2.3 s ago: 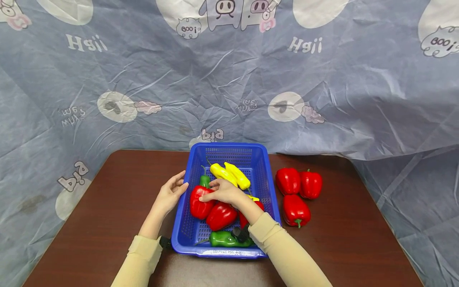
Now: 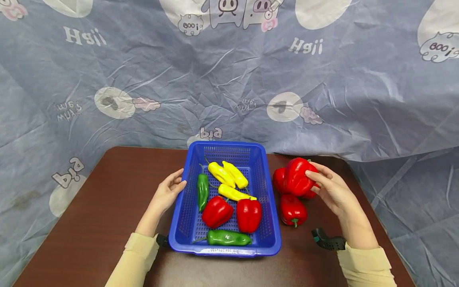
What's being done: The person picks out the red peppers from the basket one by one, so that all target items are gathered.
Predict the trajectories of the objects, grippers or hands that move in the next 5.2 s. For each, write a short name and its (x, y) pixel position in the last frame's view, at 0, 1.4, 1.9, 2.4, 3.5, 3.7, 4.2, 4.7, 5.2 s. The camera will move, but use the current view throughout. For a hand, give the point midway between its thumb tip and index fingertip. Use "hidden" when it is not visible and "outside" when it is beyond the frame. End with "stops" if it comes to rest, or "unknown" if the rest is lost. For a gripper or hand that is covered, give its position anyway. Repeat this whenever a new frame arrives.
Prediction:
red bell pepper: (300, 177) (320, 213) stops
right hand: (313, 168) (330, 203) (330, 204) (329, 204) (332, 203) (329, 204) (332, 200) (329, 186) (297, 177)

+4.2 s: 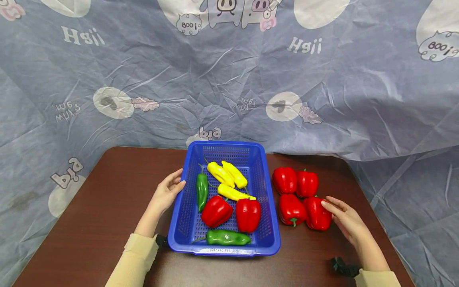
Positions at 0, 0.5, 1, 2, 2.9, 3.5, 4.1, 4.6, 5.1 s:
red bell pepper: (217, 212) (217, 212) (217, 212) (217, 212) (217, 212) (215, 213) (215, 212) (213, 202) (224, 191)
right hand: (331, 200) (328, 185) (296, 177) (233, 175) (216, 200) (217, 209) (219, 209) (218, 200) (232, 187)

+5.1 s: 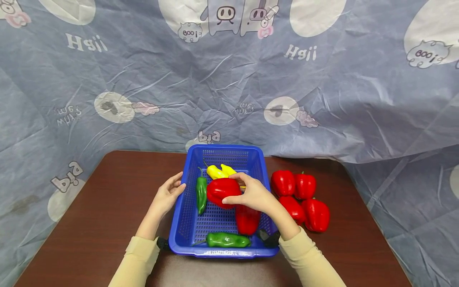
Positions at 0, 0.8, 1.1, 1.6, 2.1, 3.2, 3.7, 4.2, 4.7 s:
red bell pepper: (224, 193) (270, 182) (289, 196) (306, 219) (302, 239) (299, 239) (300, 239) (300, 239) (302, 236)
right hand: (231, 188) (282, 181) (302, 190) (318, 216) (313, 236) (311, 239) (312, 238) (315, 237) (333, 229)

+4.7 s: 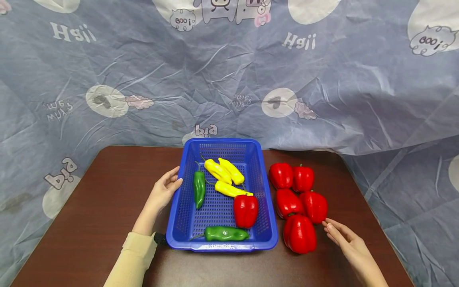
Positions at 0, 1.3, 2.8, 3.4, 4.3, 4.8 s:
right hand: (332, 222) (271, 169) (234, 190) (238, 208) (241, 212) (239, 205)

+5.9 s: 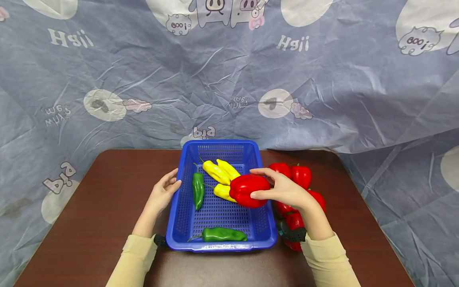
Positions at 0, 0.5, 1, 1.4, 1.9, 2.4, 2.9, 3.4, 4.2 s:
red bell pepper: (250, 191) (274, 190) (310, 200) (329, 211) (336, 229) (330, 236) stops
right hand: (255, 183) (280, 182) (317, 194) (341, 211) (347, 227) (341, 235) stops

